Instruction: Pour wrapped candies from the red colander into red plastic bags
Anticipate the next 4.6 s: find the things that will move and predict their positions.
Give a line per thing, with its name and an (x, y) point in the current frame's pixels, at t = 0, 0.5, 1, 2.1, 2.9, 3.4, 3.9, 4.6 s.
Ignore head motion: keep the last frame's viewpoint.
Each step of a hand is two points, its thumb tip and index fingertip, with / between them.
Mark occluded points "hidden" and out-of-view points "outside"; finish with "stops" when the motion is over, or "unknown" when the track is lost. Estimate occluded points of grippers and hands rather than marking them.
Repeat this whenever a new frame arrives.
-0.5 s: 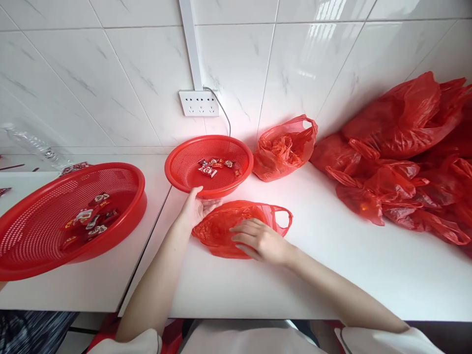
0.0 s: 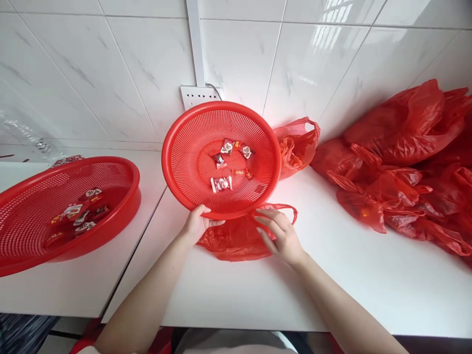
red plastic colander: (221, 160) (235, 158) (231, 157) (193, 130) (246, 148) (229, 135) (208, 129) (200, 126)
red and white wrapped candy: (221, 184) (233, 199) (239, 223) (254, 228) stops
red candy with cartoon face: (246, 151) (259, 180) (255, 180) (236, 162) (268, 181) (257, 174) (245, 167) (240, 164)
red candy with cartoon face: (227, 148) (245, 187) (240, 188) (222, 172) (249, 191) (237, 186) (227, 179) (222, 177)
dark red wrapped candy: (219, 160) (222, 176) (224, 192) (209, 181) (238, 201) (230, 196) (220, 190) (215, 188)
small red and gold candy: hidden hidden hidden hidden hidden (253, 189) (241, 180) (237, 178)
left hand: (212, 209)/(216, 206) (226, 217)/(232, 215) (222, 215)/(229, 212) (207, 203)/(212, 191) (236, 221)/(242, 211) (227, 213)/(230, 202) (216, 207)/(218, 193) (213, 205)/(213, 189)
right hand: (262, 230)/(255, 219) (247, 227)/(243, 208) (240, 231)/(235, 214) (269, 225)/(256, 221) (250, 222)/(248, 209) (261, 219)/(251, 212) (257, 218)/(253, 210) (257, 226)/(246, 219)

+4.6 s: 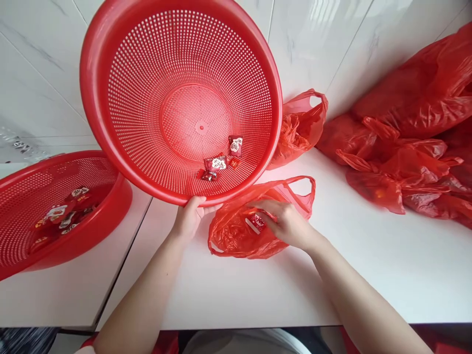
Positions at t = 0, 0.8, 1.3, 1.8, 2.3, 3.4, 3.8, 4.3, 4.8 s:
red plastic colander: (182, 98) (244, 122) (193, 110) (225, 105) (237, 118) (201, 115) (271, 125) (231, 125) (232, 121)
red candy with cartoon face: (235, 146) (261, 167) (235, 154) (256, 158) (263, 168) (246, 156) (277, 181) (259, 170) (258, 169)
red candy with cartoon face: (216, 163) (241, 190) (223, 177) (237, 183) (248, 211) hidden hidden hidden hidden
dark red wrapped candy: (209, 176) (230, 191) (211, 181) (222, 184) (239, 212) (248, 241) stops
small red and gold candy: (234, 162) (246, 196) (253, 219) hidden hidden hidden hidden hidden hidden
left hand: (208, 196)/(206, 178) (225, 208)/(230, 202) (204, 196)/(205, 185) (218, 205)/(220, 192) (220, 207)/(223, 208) (209, 200)/(210, 198) (231, 218)/(235, 220) (216, 206)/(215, 211) (216, 207)/(216, 212)
right hand: (261, 215)/(247, 209) (250, 214)/(246, 204) (253, 212)/(253, 208) (260, 208)/(255, 196) (252, 218)/(242, 201) (263, 203)/(261, 189) (251, 222)/(248, 199) (260, 212)/(253, 207) (258, 212)/(256, 206)

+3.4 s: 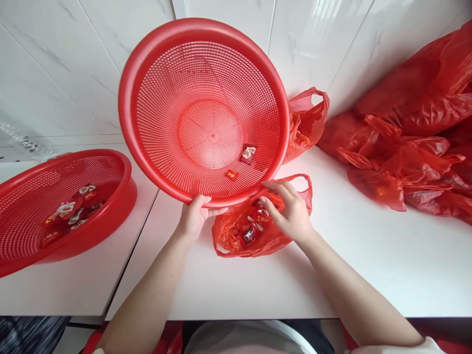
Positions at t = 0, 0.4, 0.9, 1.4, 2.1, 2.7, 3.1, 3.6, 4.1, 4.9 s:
red plastic colander: (204, 113) (272, 123) (234, 124) (233, 120) (225, 118) (265, 121) (230, 118) (187, 123) (226, 138) (281, 75)
red plastic colander: (63, 208) (63, 208) (63, 208) (63, 208) (63, 208) (63, 208) (63, 208) (63, 208) (63, 208) (60, 199)
red candy with cartoon face: (248, 153) (278, 178) (261, 167) (260, 166) (256, 164) (275, 178) (263, 210) hidden hidden hidden
left hand: (212, 196)/(213, 194) (234, 214)/(238, 215) (219, 202)/(218, 207) (219, 203)/(219, 208) (216, 200)/(215, 207) (227, 210)/(224, 217) (213, 201)/(213, 205) (197, 192)/(197, 191) (207, 199)/(214, 198) (127, 220)/(113, 206)
right hand: (265, 199)/(262, 186) (253, 217)/(249, 196) (262, 208)/(255, 203) (260, 208)/(257, 202) (256, 222)/(249, 217) (263, 200)/(267, 180) (257, 218)/(250, 208) (263, 219)/(252, 214) (272, 201)/(278, 175) (298, 163)/(318, 152)

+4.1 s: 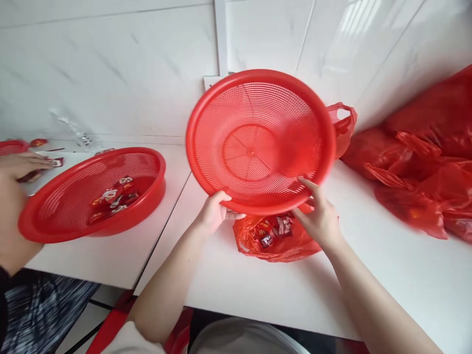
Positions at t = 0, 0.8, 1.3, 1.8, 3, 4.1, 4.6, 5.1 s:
red plastic bag: (274, 236) (274, 236) (274, 236) (274, 236) (281, 226) (272, 194) stops
red plastic colander: (260, 143) (314, 91) (74, 55) (71, 225) (87, 193) stops
red plastic colander: (96, 194) (119, 183) (206, 167) hidden (226, 149) stops
left hand: (232, 196)/(238, 197) (160, 208)/(151, 194) (215, 186)/(211, 171) unknown
right hand: (293, 205)/(301, 181) (323, 171)/(345, 161) (241, 168)/(254, 149) (144, 226)/(153, 207) (327, 228)/(305, 207) (348, 135)/(351, 123) (320, 170)/(326, 134) (296, 163)/(293, 154)

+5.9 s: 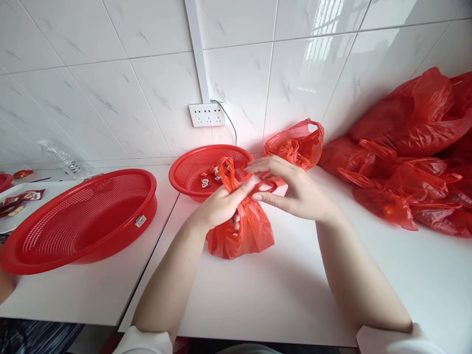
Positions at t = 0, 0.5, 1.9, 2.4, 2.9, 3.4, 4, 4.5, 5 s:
red plastic bag: (240, 226) (231, 224) (261, 191) (267, 209) (384, 195) outside hidden hidden hidden
left hand: (255, 184)/(262, 194) (253, 206)/(261, 197) (228, 182)/(222, 199) (235, 185)/(230, 184) (231, 182)/(228, 180) (225, 180)/(222, 178) (230, 193)/(227, 186) stops
right hand: (257, 197)/(247, 181) (267, 244)/(270, 237) (302, 160)/(302, 173) (274, 178)/(278, 175) unknown

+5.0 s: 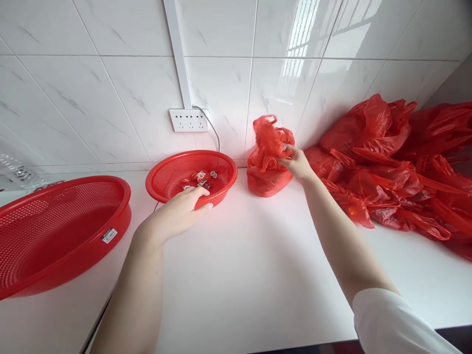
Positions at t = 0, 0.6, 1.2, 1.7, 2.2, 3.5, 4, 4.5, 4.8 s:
red plastic bag: (276, 163) (275, 162) (243, 199) (242, 193) (238, 215) hidden (239, 226) (233, 242) (227, 244)
left hand: (211, 205)/(210, 198) (234, 195)/(216, 160) (218, 184)/(223, 188) (217, 176)/(223, 186) (212, 201)/(195, 194) unknown

